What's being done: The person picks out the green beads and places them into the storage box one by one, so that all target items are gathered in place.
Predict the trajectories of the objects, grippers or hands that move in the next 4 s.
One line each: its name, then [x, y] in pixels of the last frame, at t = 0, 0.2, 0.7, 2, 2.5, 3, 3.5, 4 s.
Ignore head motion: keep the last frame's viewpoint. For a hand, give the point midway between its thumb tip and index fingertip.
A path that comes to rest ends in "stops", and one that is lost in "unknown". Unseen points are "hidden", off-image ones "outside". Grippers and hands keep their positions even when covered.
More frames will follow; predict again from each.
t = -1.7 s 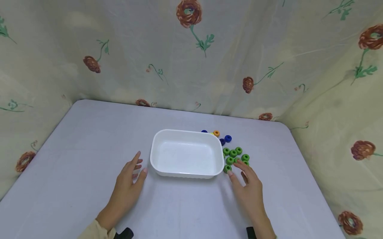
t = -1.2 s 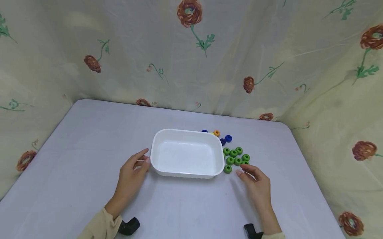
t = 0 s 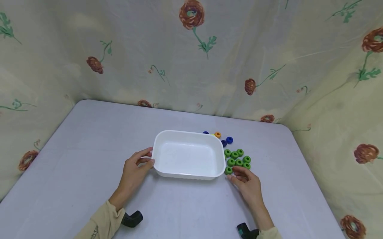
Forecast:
green bead: [229, 171] [229, 171] [229, 170] [229, 170] [235, 165] [228, 157] [196, 152] [173, 156]
right hand: [232, 168] [231, 168] [230, 167] [231, 166] [236, 162] [230, 155] [199, 150] [178, 154]

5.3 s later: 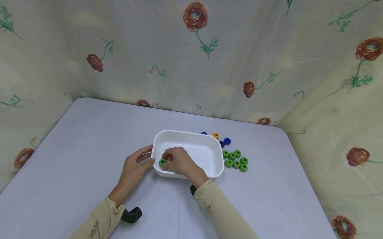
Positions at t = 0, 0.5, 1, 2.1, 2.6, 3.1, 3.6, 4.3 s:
right hand: [168, 160] [169, 158] [194, 146] [239, 150] [249, 152] [250, 159] [247, 162] [245, 164]

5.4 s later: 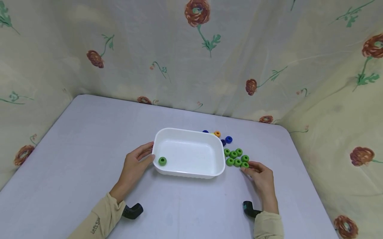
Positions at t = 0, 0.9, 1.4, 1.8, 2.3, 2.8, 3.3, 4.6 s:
green bead: [245, 165] [247, 164] [247, 161] [243, 156] [231, 153] [207, 151] [193, 150] [171, 157]
right hand: [245, 163] [247, 163] [248, 158] [244, 154] [232, 150] [211, 149] [196, 148] [176, 155]

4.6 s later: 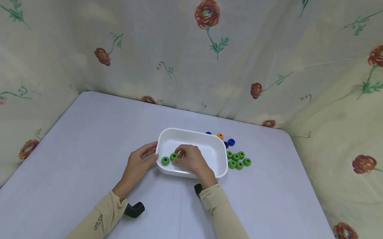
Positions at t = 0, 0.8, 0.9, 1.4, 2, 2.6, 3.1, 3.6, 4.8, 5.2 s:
green bead: [174, 157] [168, 155] stops
right hand: [179, 155] [176, 153] [175, 153] [175, 153] [183, 145] [216, 141] [234, 147] [242, 153] [243, 162] [242, 163]

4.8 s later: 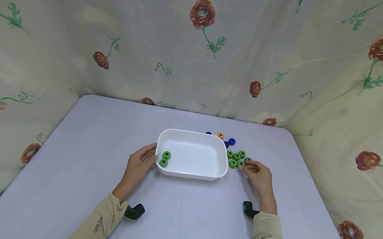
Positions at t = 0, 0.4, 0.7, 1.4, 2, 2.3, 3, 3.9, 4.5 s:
green bead: [241, 164] [241, 164] [240, 164] [241, 165] [242, 163] [243, 161] [242, 156] [213, 146] [193, 147]
right hand: [243, 162] [243, 163] [242, 162] [242, 162] [243, 161] [244, 160] [243, 154] [216, 145] [196, 147]

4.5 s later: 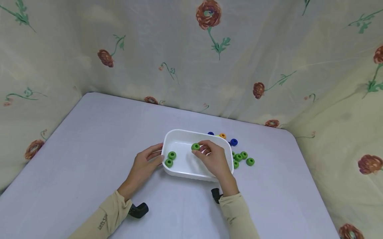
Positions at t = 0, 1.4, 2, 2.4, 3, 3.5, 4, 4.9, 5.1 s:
green bead: [196, 147] [179, 152] [177, 152] [174, 150] stops
right hand: [199, 147] [186, 152] [184, 152] [183, 152] [182, 153] [186, 148] [206, 146] [245, 148] [247, 149]

